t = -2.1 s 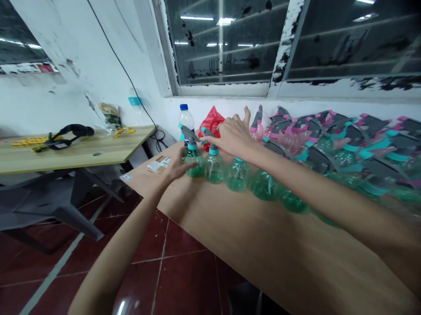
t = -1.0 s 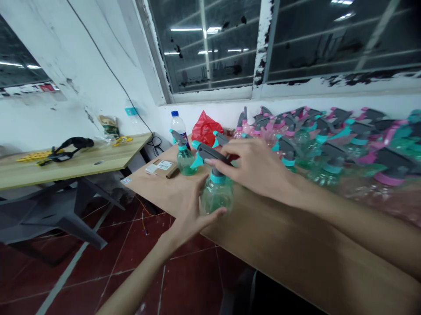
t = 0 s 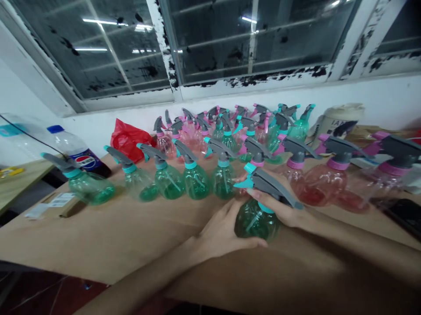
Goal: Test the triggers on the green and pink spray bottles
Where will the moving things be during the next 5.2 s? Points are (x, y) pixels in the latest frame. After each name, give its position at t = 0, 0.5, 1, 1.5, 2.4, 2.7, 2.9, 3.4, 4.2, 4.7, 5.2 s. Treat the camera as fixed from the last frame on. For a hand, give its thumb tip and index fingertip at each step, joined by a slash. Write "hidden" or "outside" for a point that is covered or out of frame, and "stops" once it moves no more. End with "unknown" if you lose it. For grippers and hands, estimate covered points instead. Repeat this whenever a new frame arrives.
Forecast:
left hand: (265, 247)/(252, 195) (231, 212)/(235, 207) (231, 212)/(233, 208) (231, 213)/(233, 206) (231, 213)/(233, 206) (231, 213)/(233, 204) (232, 213)/(233, 207) (231, 215)/(236, 211) (235, 222)/(242, 216) stops
right hand: (250, 192)/(244, 190) (245, 189)/(236, 182) (244, 188)/(241, 187) (240, 193)/(236, 179) (239, 190)/(242, 189) (239, 194)/(237, 179) (241, 194)/(237, 179) (241, 192)/(237, 179) (241, 196)/(235, 179) (242, 196)/(234, 179) (242, 191)/(238, 187)

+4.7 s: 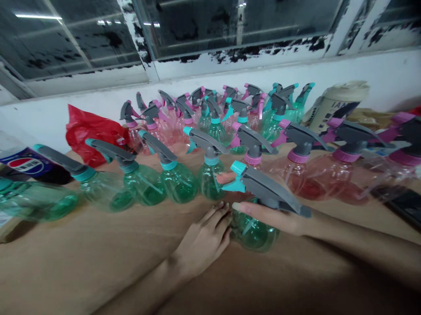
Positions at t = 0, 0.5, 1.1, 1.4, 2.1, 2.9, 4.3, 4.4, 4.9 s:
green spray bottle: (256, 221) (255, 222) (255, 220) (255, 220) (255, 220) (242, 236) (65, 215) (66, 211) (63, 206)
green spray bottle: (103, 187) (103, 187) (103, 187) (103, 187) (103, 187) (103, 187) (103, 187) (103, 187) (108, 198)
left hand: (228, 230)/(236, 221) (229, 230)/(235, 217) (228, 230)/(235, 218) (228, 230)/(235, 219) (229, 230)/(235, 222) (246, 266)/(229, 215) (57, 220)/(40, 210) (58, 215)/(42, 204) (60, 213)/(32, 199)
right hand: (237, 209)/(225, 186) (236, 203)/(230, 197) (236, 206)/(230, 180) (236, 205)/(228, 182) (234, 201)/(234, 196) (220, 224)/(215, 199) outside/(40, 155) (14, 174)/(61, 149) (47, 177)/(80, 176)

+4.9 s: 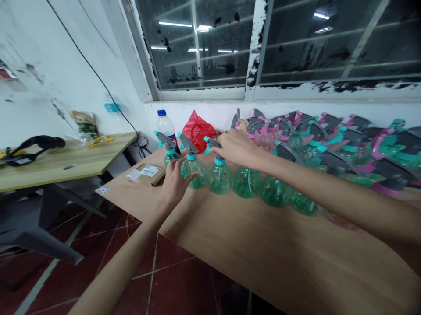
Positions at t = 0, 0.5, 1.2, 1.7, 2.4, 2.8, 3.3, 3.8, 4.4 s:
green spray bottle: (220, 173) (240, 209) (379, 263) (389, 247) (393, 247) (391, 247) (390, 246) (390, 248) (397, 249)
left hand: (196, 172)/(187, 158) (243, 225)/(231, 191) (420, 313)/(379, 235) (383, 290)/(350, 224) (372, 286)/(344, 225) (357, 276)/(344, 224) (334, 264)/(330, 222) (332, 265)/(327, 222) (329, 262)/(329, 220)
right hand: (212, 147)/(222, 152) (240, 182)/(251, 186) (418, 255)/(386, 203) (402, 217)/(382, 201) (407, 216)/(394, 211) (407, 222)/(384, 198) (405, 220)/(381, 199) (401, 215)/(393, 215) (409, 224)/(393, 191)

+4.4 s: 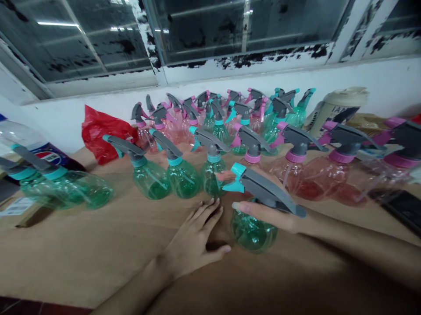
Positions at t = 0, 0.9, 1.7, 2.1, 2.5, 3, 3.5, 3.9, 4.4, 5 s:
green spray bottle: (255, 223) (259, 225) (255, 224) (255, 224) (256, 225) (254, 222) (255, 223) (257, 223) (258, 225) (249, 230)
left hand: (226, 248)/(224, 207) (225, 249)/(224, 209) (226, 248)/(224, 209) (226, 249)/(223, 209) (227, 250)/(223, 209) (226, 249)/(224, 209) (226, 249)/(223, 209) (226, 249)/(224, 209) (226, 248)/(225, 210) (238, 271)/(229, 213)
right hand: (236, 209)/(226, 178) (251, 208)/(244, 209) (237, 207)/(228, 187) (238, 207)/(225, 189) (237, 204)/(237, 205) (236, 207)/(229, 193) (237, 206)/(227, 185) (236, 201)/(238, 202) (237, 209)/(227, 183) (229, 214)/(218, 191)

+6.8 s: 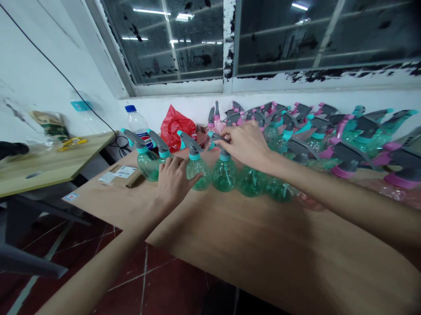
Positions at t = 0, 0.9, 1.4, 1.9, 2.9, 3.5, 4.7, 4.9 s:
green spray bottle: (224, 170) (253, 207) (328, 230) (360, 237) (358, 234) (357, 233) (361, 234) (361, 233)
left hand: (200, 173)/(193, 161) (264, 233)/(248, 196) (368, 273)/(339, 211) (357, 273)/(341, 210) (338, 261)/(332, 214) (345, 263)/(329, 214) (338, 257)/(323, 218) (337, 257)/(322, 218)
right hand: (217, 141)/(221, 141) (257, 182)/(256, 174) (375, 246)/(351, 188) (368, 207)/(356, 188) (366, 203)/(358, 196) (363, 205)/(350, 182) (372, 205)/(357, 187) (373, 205)/(362, 189)

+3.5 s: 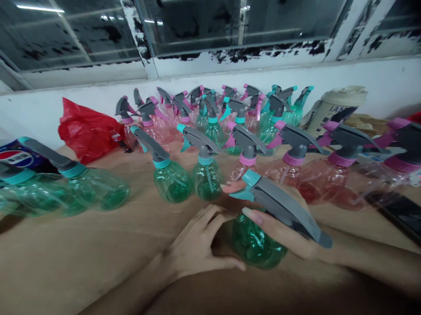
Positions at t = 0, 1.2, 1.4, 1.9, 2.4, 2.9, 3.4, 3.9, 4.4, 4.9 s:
green spray bottle: (259, 234) (263, 236) (263, 235) (262, 235) (265, 236) (264, 235) (264, 235) (264, 233) (265, 232) (267, 230)
left hand: (247, 277)/(240, 216) (246, 267)/(238, 221) (245, 266)/(237, 221) (245, 265)/(236, 223) (246, 263)/(232, 228) (241, 257)/(228, 234) (241, 256)/(230, 229) (225, 249)/(228, 221) (220, 255)/(227, 224) (220, 253)/(226, 224)
right hand: (245, 216)/(227, 192) (247, 217)/(235, 197) (248, 217)/(239, 199) (248, 220)/(235, 198) (251, 217)/(251, 222) (248, 219)/(238, 201) (250, 217)/(243, 203) (247, 215)/(237, 199) (246, 214)/(237, 200) (247, 212)/(249, 212)

